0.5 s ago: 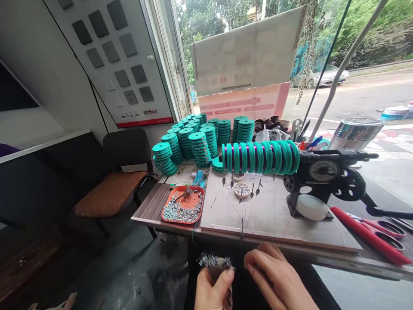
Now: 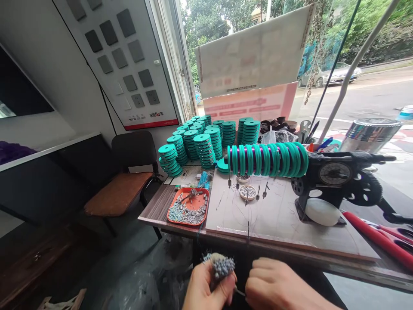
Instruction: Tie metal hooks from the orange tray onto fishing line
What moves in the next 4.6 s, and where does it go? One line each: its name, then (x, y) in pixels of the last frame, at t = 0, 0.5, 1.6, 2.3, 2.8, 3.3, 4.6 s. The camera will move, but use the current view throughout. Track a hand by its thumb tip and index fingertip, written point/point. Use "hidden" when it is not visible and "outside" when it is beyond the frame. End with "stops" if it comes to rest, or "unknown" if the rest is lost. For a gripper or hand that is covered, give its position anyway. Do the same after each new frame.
bundle of metal hooks: (201, 218) (190, 193) hidden (198, 195) stops
beige cloth-wrapped bunch of hooks: hidden hidden hidden (209, 247) (219, 263) stops
right hand: (244, 281)/(263, 309) (257, 262)/(264, 277) unknown

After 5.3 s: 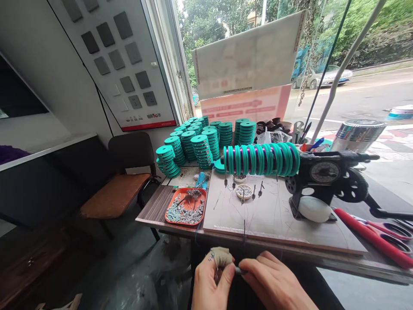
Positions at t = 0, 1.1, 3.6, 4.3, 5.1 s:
bundle of metal hooks: (190, 195) (190, 195) hidden (216, 258) (215, 263)
beige cloth-wrapped bunch of hooks: (220, 257) (215, 249) hidden (204, 258) (204, 261)
left hand: (240, 267)/(237, 265) (229, 254)/(231, 261) unknown
right hand: (249, 273)/(243, 278) (234, 261)/(230, 266) (239, 249)/(241, 264) (255, 271)/(245, 277) (257, 267)/(250, 271)

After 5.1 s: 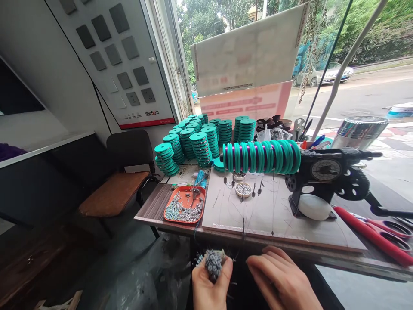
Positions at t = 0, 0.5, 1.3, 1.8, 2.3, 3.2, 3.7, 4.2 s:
bundle of metal hooks: (214, 263) (219, 262) (177, 193) stops
beige cloth-wrapped bunch of hooks: (203, 260) (204, 256) (223, 264) (233, 282) (234, 283) (228, 271) (227, 269) (222, 267)
left hand: (233, 257)/(229, 261) (213, 255)/(208, 243) (232, 273)/(232, 262) (233, 269)/(241, 293) (234, 269)/(244, 301) (230, 272)/(232, 295) (229, 272)/(239, 286) (226, 269)/(230, 281)
right hand: (256, 265)/(249, 269) (248, 272)/(257, 295) (249, 272)/(241, 278) (251, 273)/(241, 276) (250, 276)/(239, 279) (249, 266)/(244, 276) (251, 265)/(254, 286) (251, 270)/(253, 289)

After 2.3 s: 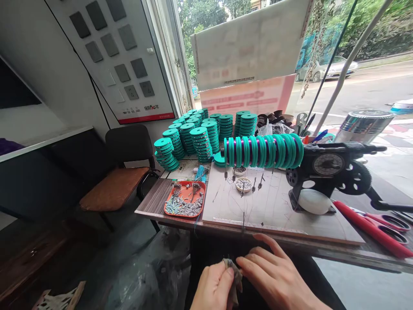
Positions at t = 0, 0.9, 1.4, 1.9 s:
beige cloth-wrapped bunch of hooks: (232, 274) (227, 263) (226, 261) (221, 259)
left hand: (233, 261)/(242, 291) (229, 264)/(231, 285) (228, 263)/(238, 277) (225, 261)/(229, 272)
right hand: (249, 267)/(238, 270) (248, 257)/(243, 267) (250, 257)/(252, 277) (249, 261)/(251, 279)

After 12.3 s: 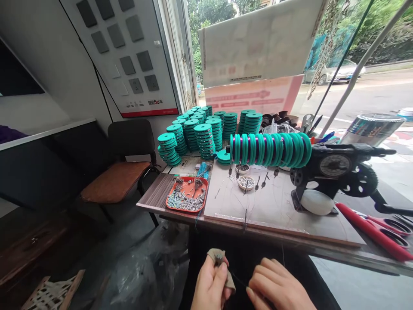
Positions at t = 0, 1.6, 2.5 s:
right hand: (248, 280)/(258, 301) (249, 268)/(255, 292) (249, 269)/(256, 293)

